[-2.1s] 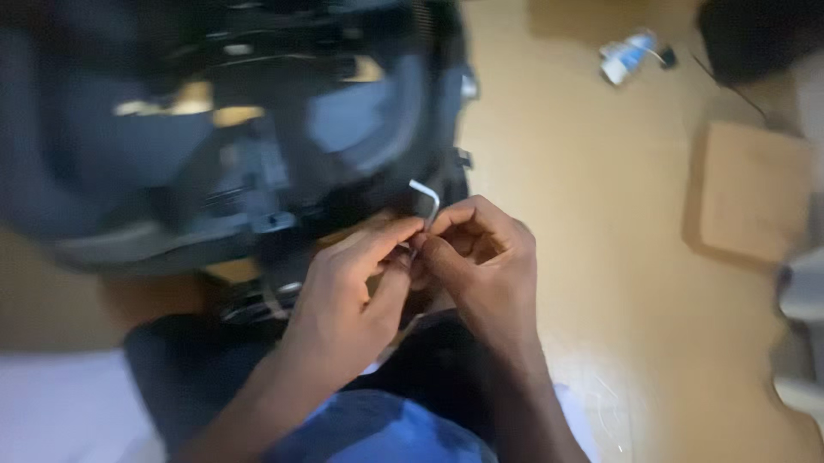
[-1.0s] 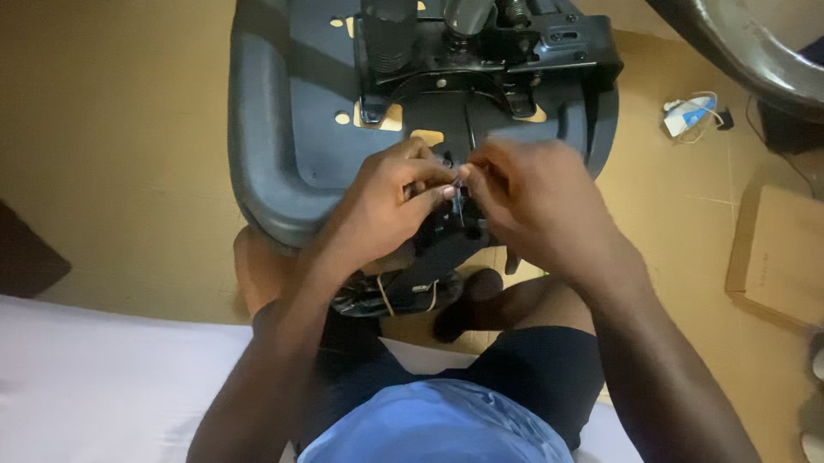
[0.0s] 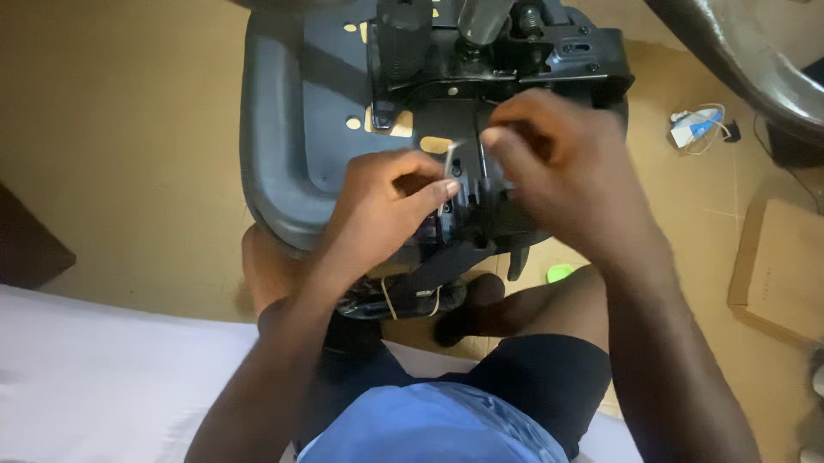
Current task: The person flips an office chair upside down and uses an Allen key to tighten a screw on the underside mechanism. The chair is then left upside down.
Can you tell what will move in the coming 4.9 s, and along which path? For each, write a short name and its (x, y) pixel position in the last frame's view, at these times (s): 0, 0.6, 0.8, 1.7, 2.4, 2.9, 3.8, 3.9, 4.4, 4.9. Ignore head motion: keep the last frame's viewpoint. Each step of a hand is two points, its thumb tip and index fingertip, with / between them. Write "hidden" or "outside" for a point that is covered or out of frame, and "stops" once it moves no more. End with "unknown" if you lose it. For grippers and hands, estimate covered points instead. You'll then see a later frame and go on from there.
silver L-shaped Allen key: (448, 174) (450, 181) (516, 135) (478, 172) (473, 166) (471, 170) (470, 167) (469, 167) (468, 180) (468, 169)
left hand: (451, 188)/(448, 184) (459, 184)/(459, 195) (438, 163)/(439, 156) (450, 174)/(448, 169) (426, 161)/(437, 143) (431, 165)/(439, 155) (438, 178)/(455, 163) (437, 180)/(456, 163) (433, 179)/(449, 159) (436, 175)/(458, 164)
right hand: (489, 134)/(494, 127) (463, 205)/(460, 197) (528, 158)/(519, 158) (505, 187)/(488, 171) (485, 173)/(479, 170) (482, 178)/(477, 176) (482, 175)/(473, 173) (482, 178)/(480, 182) (503, 223)/(472, 180) (501, 221)/(477, 165)

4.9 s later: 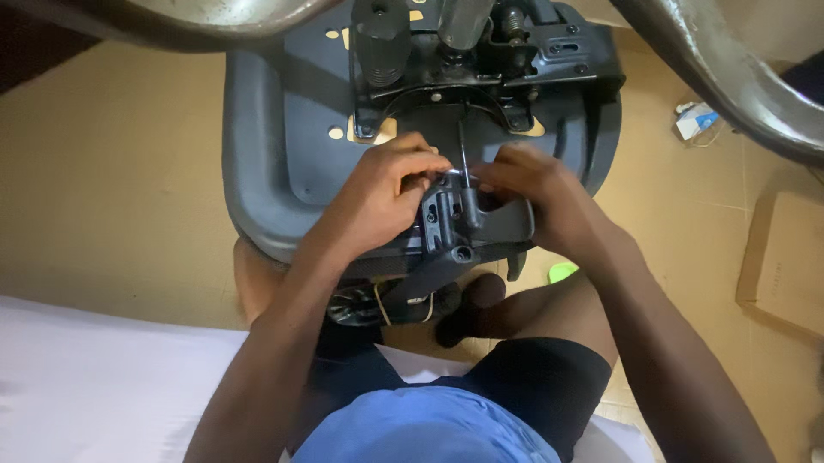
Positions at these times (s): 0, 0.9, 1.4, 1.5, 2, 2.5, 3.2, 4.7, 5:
silver L-shaped Allen key: (463, 174) (458, 159) (459, 186) (457, 184) (461, 182) (465, 179) (467, 171) (457, 145) (462, 160)
left hand: (431, 179)/(453, 169) (441, 174)/(442, 167) (440, 179)/(445, 167) (438, 177)/(443, 165) (439, 181)/(443, 172) (439, 182)/(449, 170) (434, 169)/(443, 160) (448, 173)/(442, 169) (441, 168)/(443, 161)
right hand: (498, 225)/(472, 169) (479, 161)/(478, 153) (473, 217)/(471, 195) (475, 217)/(474, 196) (473, 207)/(468, 182) (485, 215)/(466, 182) (489, 189)/(486, 183) (477, 136)/(475, 134) (500, 166)/(490, 167)

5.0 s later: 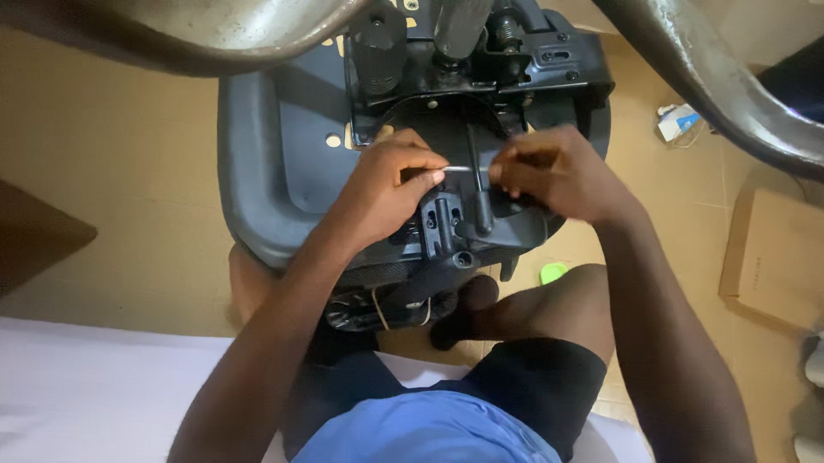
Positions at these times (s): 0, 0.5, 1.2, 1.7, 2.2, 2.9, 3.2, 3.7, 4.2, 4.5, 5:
silver L-shaped Allen key: (463, 168) (463, 187) (461, 189) (469, 183) (474, 184) (457, 156) (453, 151) (452, 153) (457, 164) (468, 176) (470, 182)
left hand: (443, 176)/(445, 170) (440, 179)/(445, 175) (439, 178)/(452, 170) (447, 178)/(448, 175) (398, 146)/(407, 134) (432, 174)/(438, 169) (440, 183)/(444, 177) (446, 172)/(444, 171) (441, 172)/(445, 167) (429, 163)/(430, 154) (429, 161)/(434, 158)
right hand: (502, 175)/(492, 175) (498, 210)/(491, 208) (496, 208)/(490, 207) (493, 202)/(499, 192) (499, 193)/(491, 164) (466, 146)/(481, 139) (467, 149)/(469, 125) (473, 148)/(465, 140) (472, 167)/(473, 154) (487, 187)/(491, 183) (484, 195)/(488, 189)

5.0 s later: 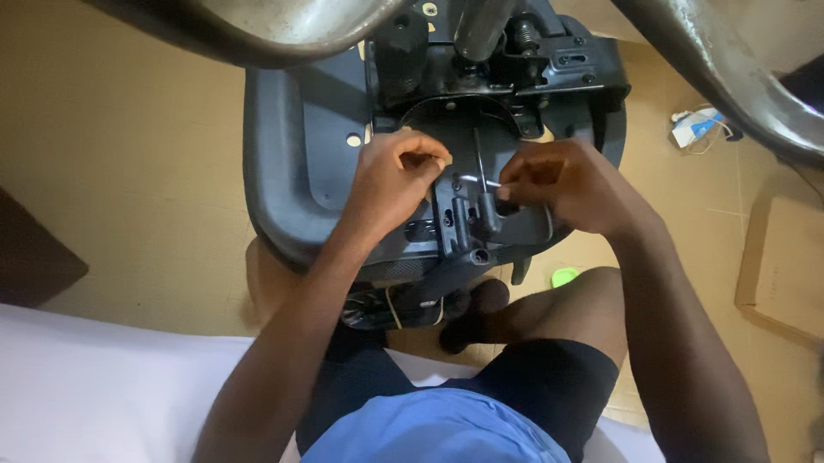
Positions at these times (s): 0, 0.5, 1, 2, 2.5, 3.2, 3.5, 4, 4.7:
silver L-shaped Allen key: (484, 181) (479, 194) (479, 176) (475, 167) (465, 157) (473, 172) (478, 181) (478, 184) (467, 161)
left hand: (443, 160)/(448, 158) (447, 170)/(451, 165) (447, 173)/(455, 167) (446, 178)/(452, 173) (451, 183)/(454, 181) (458, 178)/(459, 179) (454, 181)/(457, 173) (454, 190)/(454, 186) (453, 191)/(451, 186)
right hand: (498, 194)/(502, 188) (503, 193)/(484, 181) (500, 184)/(486, 169) (503, 158)/(511, 151) (478, 150)/(520, 158) (494, 180)/(495, 173) (505, 194)/(495, 186) (511, 198)/(490, 180) (484, 141)/(517, 151)

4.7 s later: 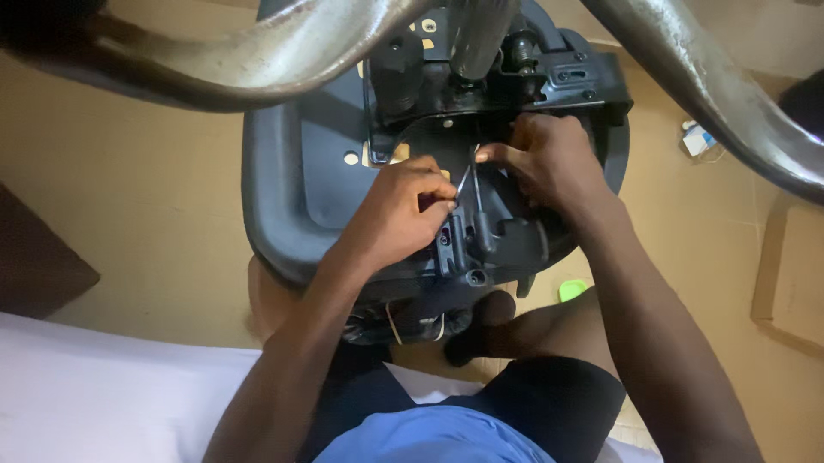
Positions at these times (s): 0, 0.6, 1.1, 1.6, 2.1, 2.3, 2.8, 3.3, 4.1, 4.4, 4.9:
silver L-shaped Allen key: (466, 174) (469, 182) (478, 195) (476, 203) (477, 197) (477, 198) (483, 194) (466, 180) (479, 206) (476, 207) (477, 199)
left hand: (453, 204)/(451, 198) (459, 191)/(456, 188) (455, 192)/(457, 186) (454, 195)/(456, 187) (447, 204)/(452, 194) (448, 203)/(451, 193) (430, 190)/(441, 181) (447, 198)/(454, 189) (452, 200)/(454, 194) (451, 206)/(454, 196) (437, 191)/(441, 184)
right hand: (483, 153)/(517, 163) (497, 185)/(492, 168) (502, 212)/(496, 202) (517, 222)/(487, 212) (509, 208)/(486, 192) (508, 210)/(484, 193) (512, 202)/(504, 188) (480, 158)/(482, 156) (515, 224)/(503, 221) (509, 225)/(500, 209) (505, 212)/(493, 199)

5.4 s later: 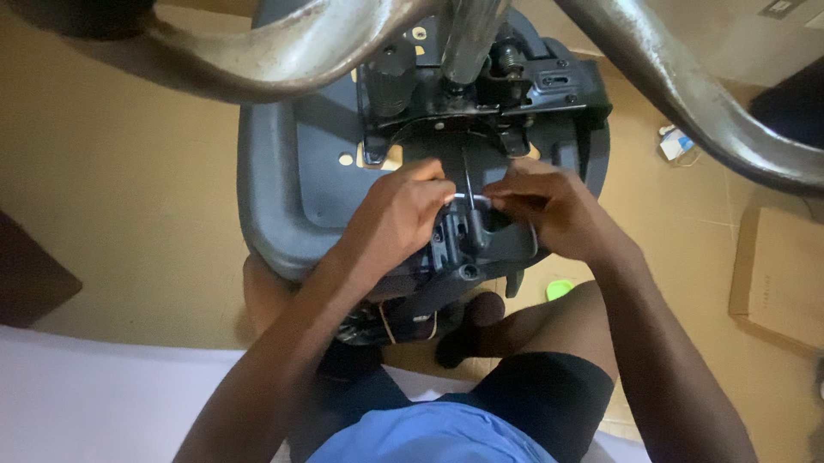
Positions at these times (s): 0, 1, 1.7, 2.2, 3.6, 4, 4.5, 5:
silver L-shaped Allen key: (472, 197) (464, 178) (470, 202) (470, 199) (455, 173) (458, 175) (466, 203) (468, 203)
left hand: (451, 199)/(446, 200) (452, 195)/(447, 193) (445, 196)/(449, 186) (442, 204)/(446, 196) (431, 185)/(438, 180) (447, 190)/(444, 188) (444, 198)/(446, 192) (442, 202)/(448, 194)
right hand: (495, 210)/(481, 199) (482, 164)/(475, 153) (508, 226)/(481, 208) (495, 203)/(479, 189) (468, 157)/(498, 168) (476, 170)/(473, 154) (498, 222)/(478, 208) (503, 224)/(477, 204)

